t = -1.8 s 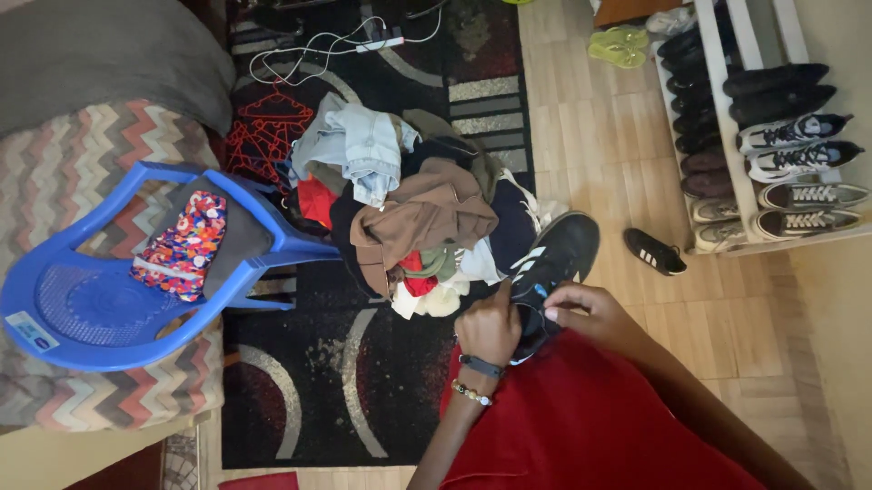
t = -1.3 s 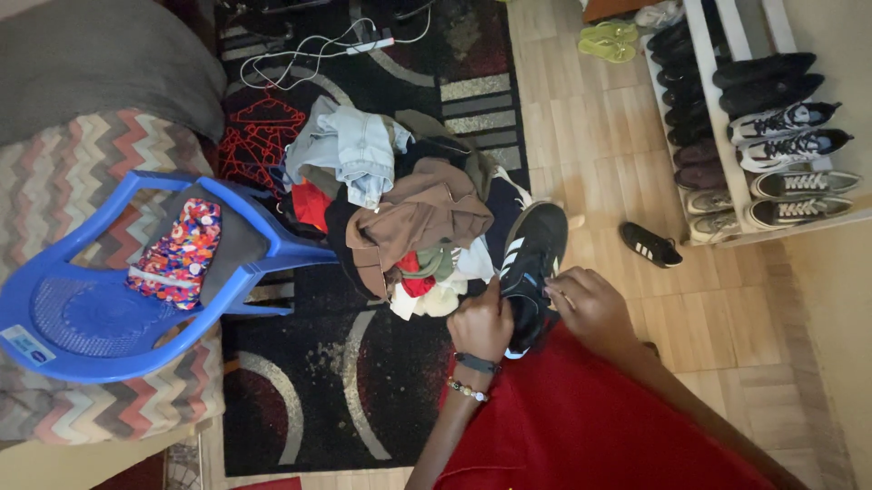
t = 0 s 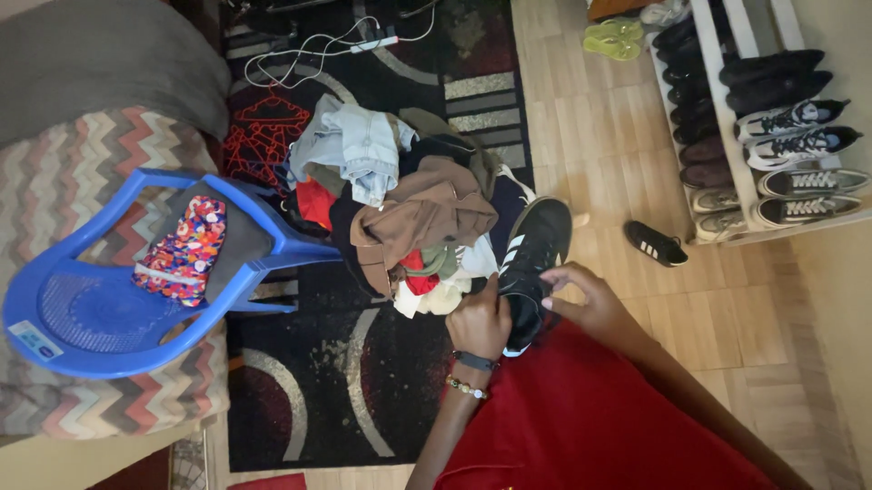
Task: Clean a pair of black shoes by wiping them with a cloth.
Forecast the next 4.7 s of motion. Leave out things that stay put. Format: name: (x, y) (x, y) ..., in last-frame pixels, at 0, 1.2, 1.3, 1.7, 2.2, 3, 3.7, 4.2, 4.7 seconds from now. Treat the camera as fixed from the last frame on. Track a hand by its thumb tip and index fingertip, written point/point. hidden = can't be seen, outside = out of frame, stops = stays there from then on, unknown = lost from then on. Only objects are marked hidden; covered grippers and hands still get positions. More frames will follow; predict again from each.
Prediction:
black sneaker with white stripes: (531, 268) (544, 273) (535, 272) (507, 260) (509, 260) (526, 263) (546, 262) (541, 262) (539, 265)
left hand: (501, 295)/(495, 272) (504, 306)/(502, 279) (496, 303)/(494, 278) (475, 297)/(467, 273) (480, 295)/(472, 272) (491, 298)/(486, 273) (508, 300)/(503, 271) (509, 304)/(503, 275) (509, 306)/(505, 279)
right hand: (546, 302)/(544, 278) (562, 289)/(559, 291) (565, 282)/(558, 281) (540, 304)/(543, 283) (529, 330)/(528, 327) (542, 299)/(546, 294) (553, 308)/(559, 321) (535, 295)/(536, 275) (533, 300)/(535, 292)

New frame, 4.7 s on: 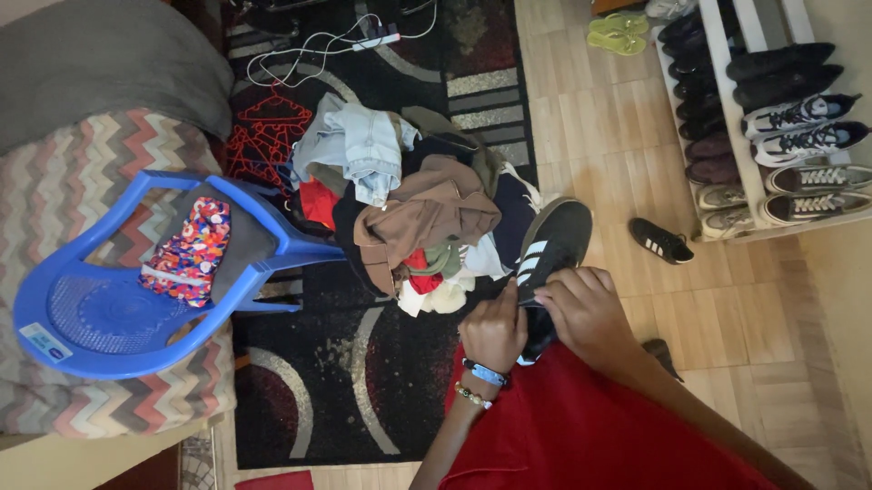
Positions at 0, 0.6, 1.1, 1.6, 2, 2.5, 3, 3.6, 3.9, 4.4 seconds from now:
black sneaker with white stripes: (548, 265) (553, 269) (557, 269) (568, 269) (546, 268) stops
right hand: (542, 301)/(544, 293) (546, 300)/(545, 294) (548, 304)/(549, 300) (562, 323)/(562, 321) (592, 281)/(589, 277) (570, 291)/(569, 286) (578, 277)/(572, 285) (569, 292)/(572, 286) (547, 309)/(547, 299) (529, 329)/(528, 320)

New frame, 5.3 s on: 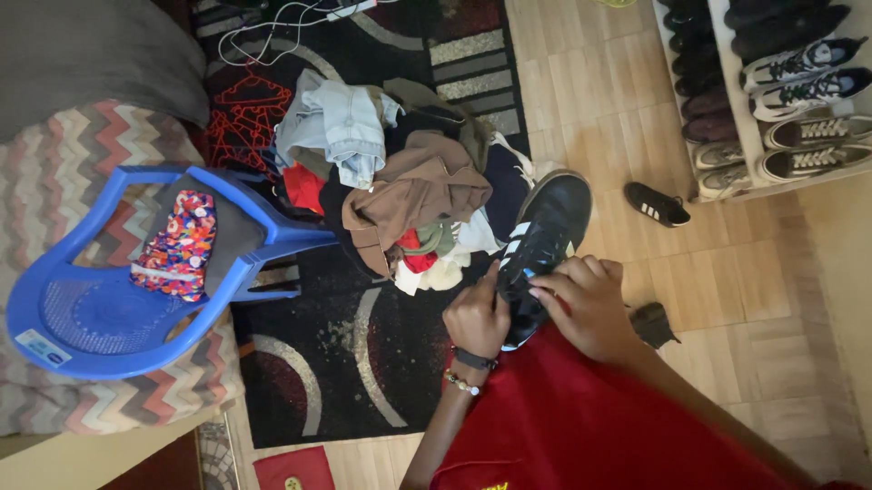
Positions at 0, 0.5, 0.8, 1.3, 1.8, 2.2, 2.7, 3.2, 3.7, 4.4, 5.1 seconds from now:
black sneaker with white stripes: (542, 249) (545, 252) (537, 250) (530, 249) (533, 250) (535, 251) (523, 246) (518, 247) (525, 245) stops
left hand: (498, 290)/(496, 259) (503, 296)/(494, 263) (492, 294)/(490, 263) (486, 290)/(482, 264) (489, 291)/(485, 263) (490, 288)/(487, 262) (487, 288)/(480, 261) (483, 282)/(476, 261) (490, 284)/(483, 257) stops
right hand: (537, 296)/(535, 280) (522, 341)/(521, 332) (527, 337)/(517, 320) (540, 311)/(551, 289) (545, 317)/(547, 307) (546, 337)/(550, 326) (533, 318)/(550, 312) (539, 387)/(553, 382) (518, 374)/(529, 366) (544, 263)/(543, 239) (552, 275)/(571, 251)

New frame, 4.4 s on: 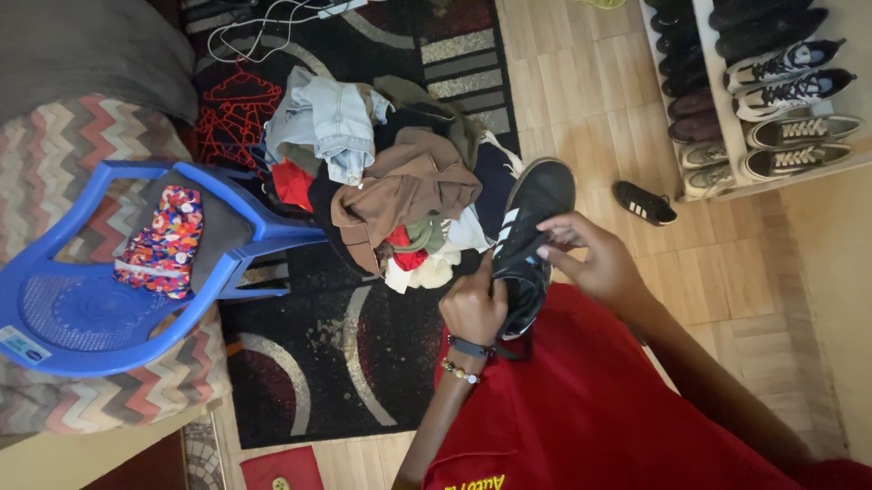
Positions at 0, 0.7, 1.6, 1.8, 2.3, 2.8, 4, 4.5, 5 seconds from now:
black sneaker with white stripes: (529, 241) (525, 239) (516, 245) (518, 243) (519, 236) (526, 236) (543, 234) stops
right hand: (544, 252)/(543, 228) (552, 264)/(571, 240) (545, 265)/(540, 244) (545, 269)/(540, 245) (541, 255)/(546, 231) (544, 262)/(545, 251) (550, 280)/(551, 271) (552, 266)/(557, 259) (567, 265)/(564, 264)

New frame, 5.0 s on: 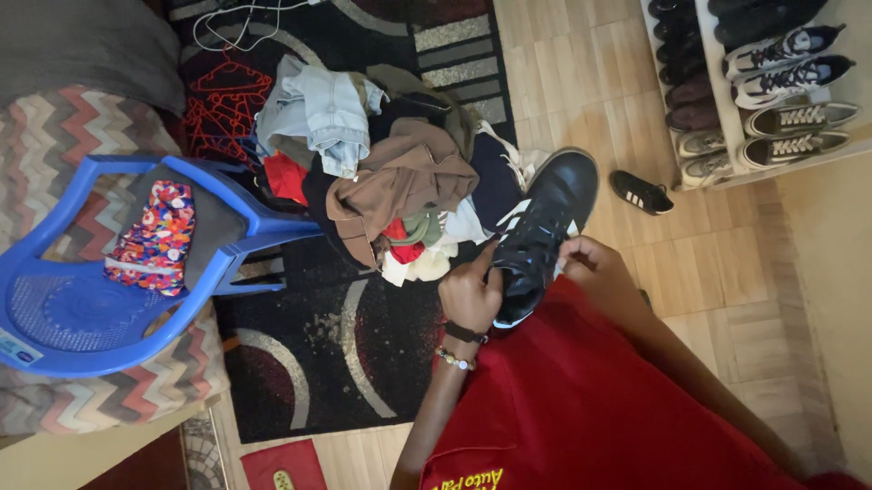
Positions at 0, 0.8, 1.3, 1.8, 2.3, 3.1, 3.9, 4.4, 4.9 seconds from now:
black sneaker with white stripes: (542, 231) (548, 233) (550, 235) (569, 239) (554, 235) (548, 230) (537, 230) (540, 225) (532, 227)
left hand: (494, 267)/(495, 240) (495, 267)/(499, 241) (497, 268)/(501, 240) (507, 269)/(514, 240) (500, 265)/(505, 238) (501, 264)/(501, 236) (502, 267)/(499, 240) stops
right hand: (563, 262)/(560, 262) (582, 257)/(571, 260) (574, 259)/(579, 260) (595, 248)/(594, 258) (611, 241)/(618, 223) (576, 251)/(577, 241) (539, 268)/(546, 261) (509, 285)/(515, 278) (529, 277)/(532, 266)

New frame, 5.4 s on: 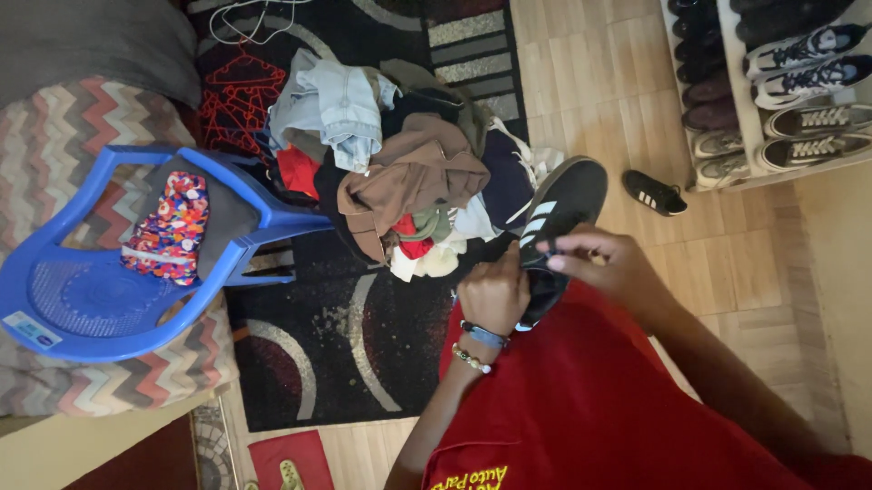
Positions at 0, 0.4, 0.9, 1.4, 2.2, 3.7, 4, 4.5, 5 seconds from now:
black sneaker with white stripes: (553, 231) (555, 233) (553, 239) (559, 241) (539, 232) (532, 236) (526, 236) (534, 234) (534, 235)
left hand: (522, 272)/(517, 241) (516, 266)/(513, 241) (516, 267)/(515, 244) (516, 270)/(513, 250) (498, 262)/(493, 243) (494, 261)/(491, 245) (491, 262)/(487, 244) (501, 263)/(498, 242) (499, 261)/(495, 241)
right hand: (553, 266)/(544, 256) (565, 270)/(558, 249) (556, 248)/(555, 240) (547, 259)/(545, 250) (543, 279)/(562, 255) (556, 373)/(558, 372) (528, 343)/(526, 338) (530, 298)/(534, 296) (561, 277)/(548, 263)

